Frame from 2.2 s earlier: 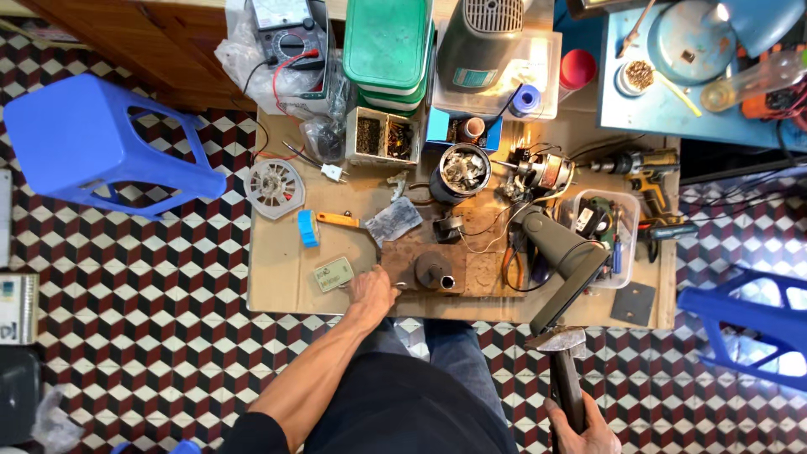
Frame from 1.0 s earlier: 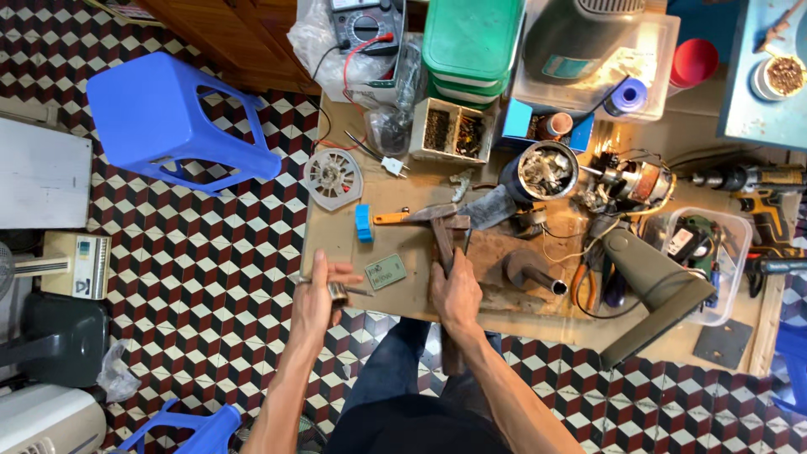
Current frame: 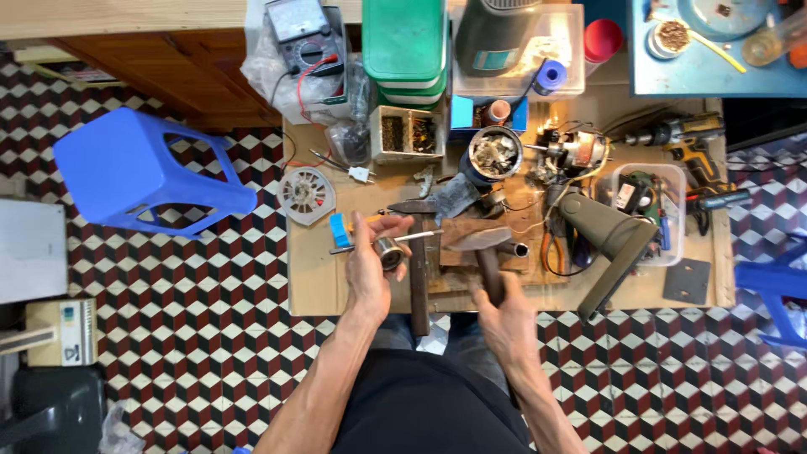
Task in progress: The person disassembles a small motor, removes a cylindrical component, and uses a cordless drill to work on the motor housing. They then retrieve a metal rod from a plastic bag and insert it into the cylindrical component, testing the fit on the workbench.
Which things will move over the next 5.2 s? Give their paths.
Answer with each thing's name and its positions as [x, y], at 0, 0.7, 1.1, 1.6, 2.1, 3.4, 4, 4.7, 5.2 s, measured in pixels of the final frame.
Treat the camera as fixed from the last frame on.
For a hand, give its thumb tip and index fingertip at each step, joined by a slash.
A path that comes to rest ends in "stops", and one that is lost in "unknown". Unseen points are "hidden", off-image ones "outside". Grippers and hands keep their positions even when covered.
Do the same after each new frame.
hammer with dark wooden handle: [488, 265] [487, 288] stops
cylindrical metal rotor: [390, 253] [439, 258] [488, 259] [512, 253] [529, 264] [545, 271] outside outside [768, 142]
long steel shaft: [387, 241] [447, 247] [601, 262] [619, 287] [632, 295] [627, 297] outside outside outside
left hand: [355, 215]/[398, 221] [413, 220]/[451, 222] [472, 225]/[504, 220] [507, 242]/[522, 235] [527, 261]/[538, 247] [535, 275]/[542, 253] outside/[796, 92] outside [763, 148]/[753, 104]
right hand: [476, 284]/[489, 281] [491, 245]/[465, 239] [637, 274]/[623, 264] [659, 299]/[654, 293] [666, 301]/[656, 294] [654, 302]/[644, 296] outside outside outside

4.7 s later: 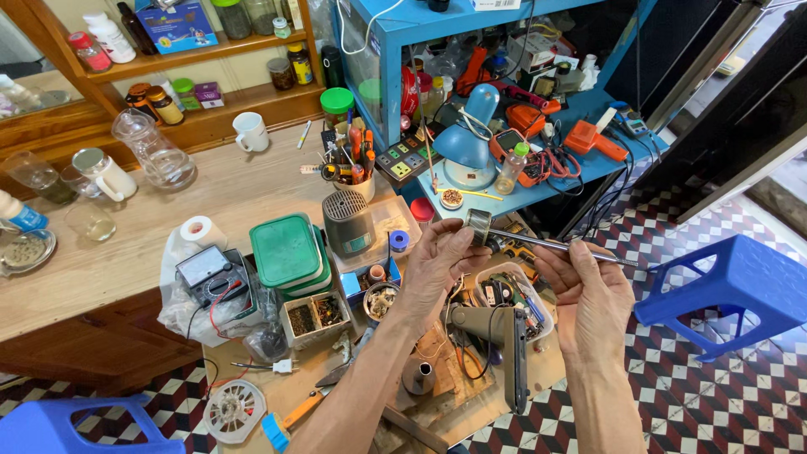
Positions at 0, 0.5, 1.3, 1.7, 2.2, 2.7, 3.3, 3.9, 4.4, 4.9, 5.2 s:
cylindrical metal rotor: [478, 227] [457, 252] [433, 324] [432, 326] [431, 327] [431, 334] [426, 360] [422, 365] [417, 361] [425, 363] [434, 363]
long steel shaft: [565, 248] [539, 261] [504, 318] [502, 320] [500, 324] [500, 328] [485, 313] [520, 289] [470, 368] [458, 357] [441, 345]
left hand: [464, 233]/[465, 224] [446, 257]/[448, 236] [430, 338]/[434, 321] [430, 341]/[430, 320] [427, 341]/[428, 318] [427, 351]/[427, 321] [431, 382]/[429, 349] [433, 386]/[424, 354] [429, 382]/[418, 346] [440, 383]/[425, 348] [450, 380]/[431, 347]
right hand: [581, 247]/[574, 248] [556, 258]/[551, 258] [520, 306]/[510, 307] [516, 308]/[507, 312] [514, 313]/[505, 316] [512, 316]/[503, 319] [475, 312]/[474, 316] [525, 280]/[519, 288] [461, 376]/[465, 370] [475, 360]/[478, 362] [455, 355]/[458, 358]

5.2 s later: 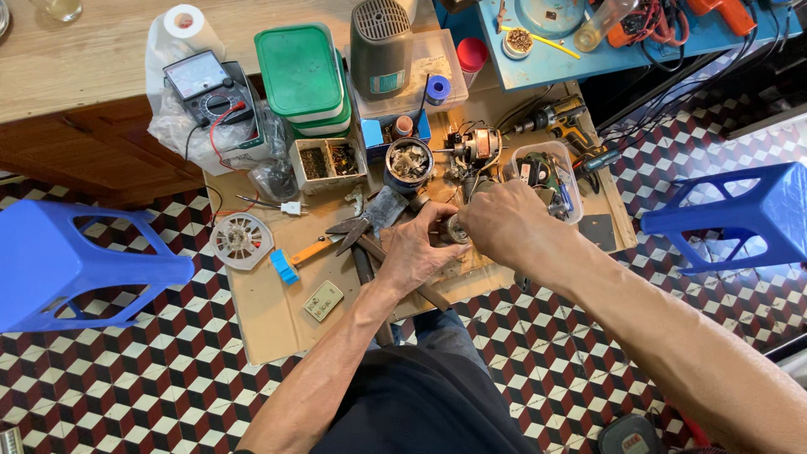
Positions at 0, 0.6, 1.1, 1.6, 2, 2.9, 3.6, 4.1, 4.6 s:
hammer with dark wooden handle: [375, 250] [375, 250] [375, 250] [409, 284] [542, 366] [577, 272] [567, 247] [554, 250] [548, 252]
cylindrical metal rotor: [456, 230] [445, 222] [448, 237] [443, 236] [447, 233] [443, 242] [446, 235] hidden hidden
long steel shaft: [468, 212] [437, 185] [459, 223] [458, 224] [465, 220] [458, 204] [464, 199] [458, 199] [453, 205]
left hand: [470, 249]/[456, 212] [456, 241]/[448, 210] [458, 258]/[449, 226] [451, 256]/[444, 224] [453, 253]/[446, 221] [467, 212]/[462, 204] [470, 209]/[464, 201] [467, 214]/[459, 207] [462, 215]/[460, 205]
right hand: [484, 225]/[486, 228] [526, 180]/[529, 161] [413, 301]/[424, 280] [421, 320]/[433, 315] [507, 380]/[512, 377] [531, 265]/[538, 219] [535, 248]/[543, 200] [527, 247]/[540, 208] [538, 249]/[563, 207]

